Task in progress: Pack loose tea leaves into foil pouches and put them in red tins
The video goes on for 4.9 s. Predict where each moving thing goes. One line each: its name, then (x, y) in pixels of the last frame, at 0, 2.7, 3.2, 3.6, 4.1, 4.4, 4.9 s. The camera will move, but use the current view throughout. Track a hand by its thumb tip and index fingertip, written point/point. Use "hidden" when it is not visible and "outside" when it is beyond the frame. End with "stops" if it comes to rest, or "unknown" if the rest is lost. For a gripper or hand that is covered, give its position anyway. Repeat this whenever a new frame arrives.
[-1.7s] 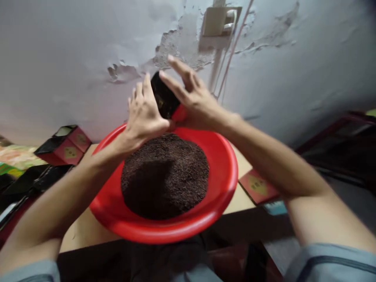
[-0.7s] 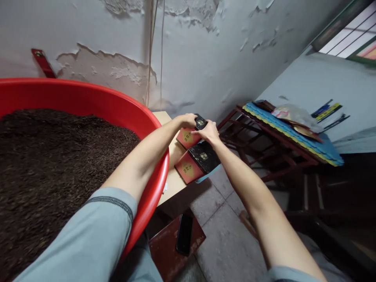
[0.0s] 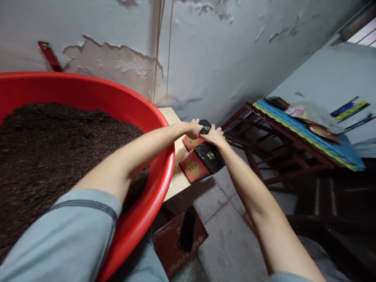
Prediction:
open red tea tin: hidden outside outside (31, 74) (20, 142) (23, 148) (23, 148)
tin lid with gold underside: hidden (42, 147) (34, 148) (26, 148) hidden hidden hidden
left hand: (193, 138)/(201, 129) (47, 147)/(34, 150) outside/(8, 90) outside outside outside unknown
right hand: (195, 136)/(214, 125) outside unknown

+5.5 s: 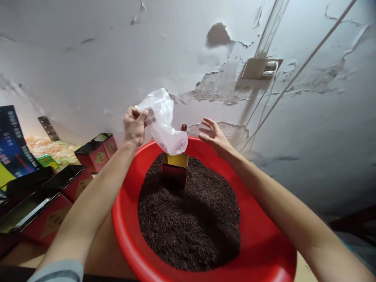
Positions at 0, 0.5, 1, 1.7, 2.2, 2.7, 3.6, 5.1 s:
translucent plastic liner bag: (163, 121) (187, 120) (183, 120) (170, 133) (168, 144) (172, 152) (177, 154) (177, 159)
left hand: (150, 107)/(139, 113) (180, 93)/(171, 95) (179, 77)/(171, 81) (166, 138)/(164, 129) (176, 159)/(176, 159) (174, 159)/(174, 157) (165, 152)/(169, 152) (161, 163)/(172, 150)
right hand: (196, 137)/(200, 121) (193, 129)/(187, 128) (194, 147)/(192, 144) (187, 156)/(182, 155) (188, 154)/(182, 154) (184, 157)/(177, 153) (187, 154)/(187, 157) (181, 172)/(180, 161)

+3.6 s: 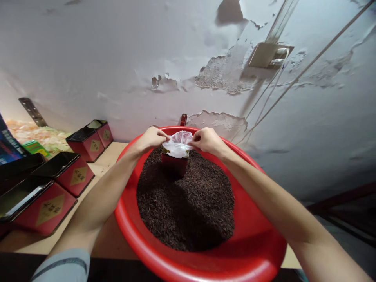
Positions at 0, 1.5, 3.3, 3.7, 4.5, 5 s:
translucent plastic liner bag: (178, 144) (177, 150) (177, 156) (178, 156) (181, 156) (174, 153)
left hand: (167, 141)/(170, 142) (161, 153)/(171, 140) (180, 158)/(182, 158) unknown
right hand: (189, 144)/(189, 147) (182, 162)/(180, 151) (206, 145)/(203, 136) (221, 143)/(216, 141) (219, 151)/(215, 147) (210, 171)/(208, 167)

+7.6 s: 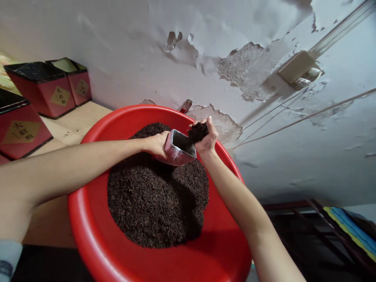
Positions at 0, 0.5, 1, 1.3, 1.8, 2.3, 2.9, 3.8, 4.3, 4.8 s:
right hand: (208, 116)/(201, 125) (208, 116)/(193, 130) (167, 164)/(163, 158) (137, 213)/(135, 182) (154, 188)/(148, 181) (180, 141)/(179, 135) (173, 142)/(169, 141) (167, 186)/(158, 177) (156, 192)/(155, 185) (182, 140)/(181, 135)

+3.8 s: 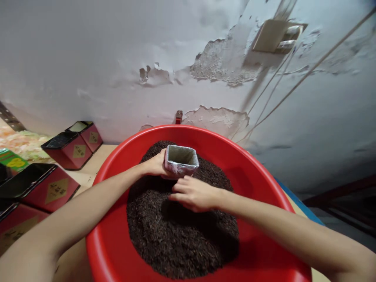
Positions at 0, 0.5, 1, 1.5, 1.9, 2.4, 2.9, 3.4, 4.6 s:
left hand: (174, 177)/(176, 150) (174, 178)/(174, 149) (173, 177)/(176, 149) (154, 171)/(165, 151) (153, 167)/(158, 148) (156, 171)/(164, 159) stops
right hand: (179, 204)/(169, 197) (172, 213)/(171, 205) (176, 154)/(174, 150) (172, 161)/(171, 156) (171, 160)/(171, 159) (168, 158)/(174, 160) (169, 151)/(170, 151) (167, 222)/(160, 199) (169, 155)/(169, 154)

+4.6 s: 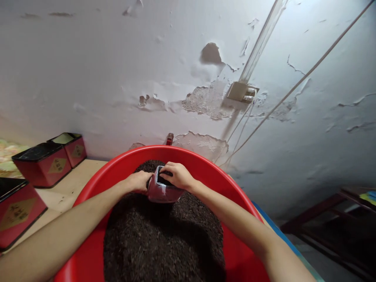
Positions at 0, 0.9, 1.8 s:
right hand: (160, 175)/(160, 174) (159, 236)/(166, 220) (156, 214)/(165, 222)

